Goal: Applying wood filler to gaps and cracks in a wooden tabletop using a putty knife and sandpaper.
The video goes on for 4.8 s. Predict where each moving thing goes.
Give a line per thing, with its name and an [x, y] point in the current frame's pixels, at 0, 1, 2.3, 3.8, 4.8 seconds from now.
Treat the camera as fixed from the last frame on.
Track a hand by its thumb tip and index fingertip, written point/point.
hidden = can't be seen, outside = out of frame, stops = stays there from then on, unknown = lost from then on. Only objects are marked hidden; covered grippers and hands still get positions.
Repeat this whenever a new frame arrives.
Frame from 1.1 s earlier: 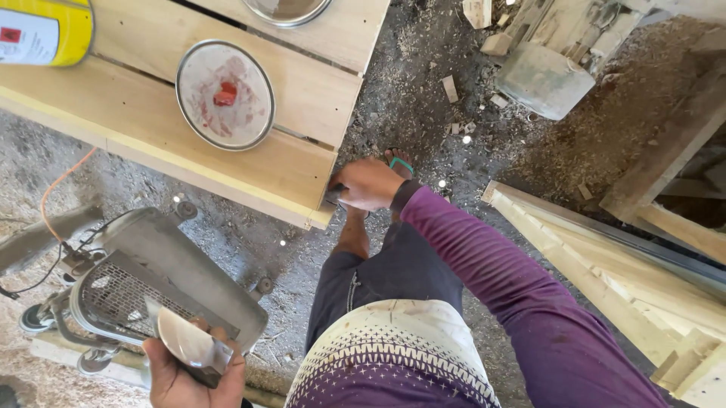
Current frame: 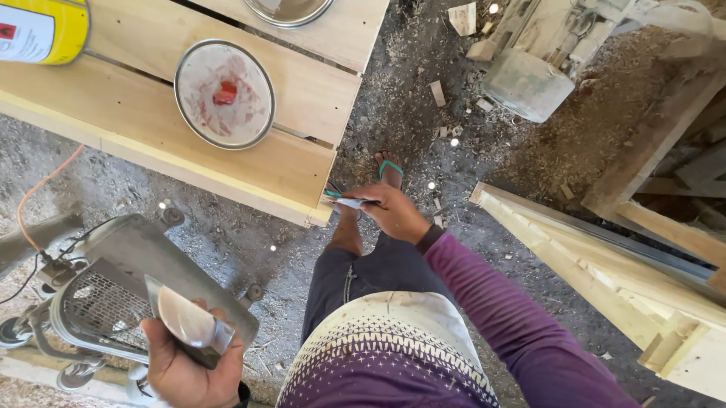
wide black-handled scraper with filler: [188, 321] [205, 260] [215, 276] [212, 273] [200, 276]
small metal putty knife: [351, 202] [365, 210] [331, 201] [333, 193] [337, 194]
left hand: [144, 331]/[177, 302] [148, 288]/[166, 229] [160, 293]/[178, 244] [159, 289]/[181, 244] [150, 286]/[180, 240]
right hand: [365, 206]/[348, 195] [393, 214]/[368, 214] [360, 206]/[341, 198] [351, 191]/[328, 191] [360, 185]/[338, 189]

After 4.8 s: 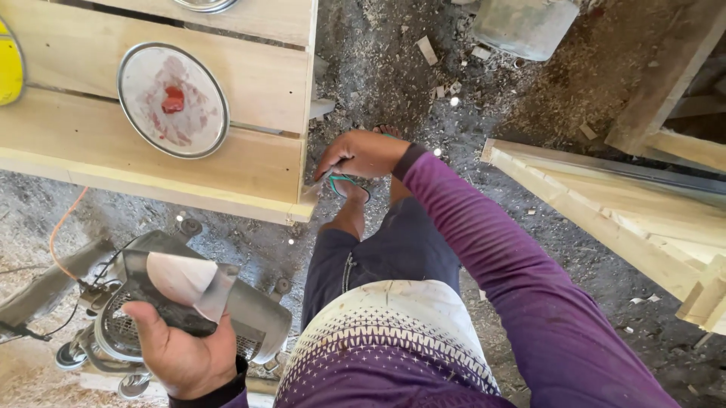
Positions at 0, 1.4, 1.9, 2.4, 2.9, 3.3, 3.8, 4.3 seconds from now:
wide black-handled scraper with filler: [179, 290] [209, 279] [251, 278] [217, 282] [208, 277] [204, 272] [191, 294] [163, 318]
small metal putty knife: [316, 184] [352, 189] [327, 263] [345, 203] [333, 220] [312, 199] [280, 168] [279, 151]
left hand: [123, 309]/[153, 256] [153, 291]/[188, 250] [202, 267]/[236, 240] [163, 276]/[195, 252] [154, 275]/[182, 251] [149, 280]/[168, 250] [149, 318]/[161, 285] [125, 343]/[134, 312]
right hand: [339, 170]/[316, 178] [379, 198]/[347, 187] [343, 301]/[320, 293] [350, 216]/[347, 193] [335, 236]/[331, 203] [357, 178]/[325, 161] [305, 195]/[291, 196] [309, 179]/[273, 177]

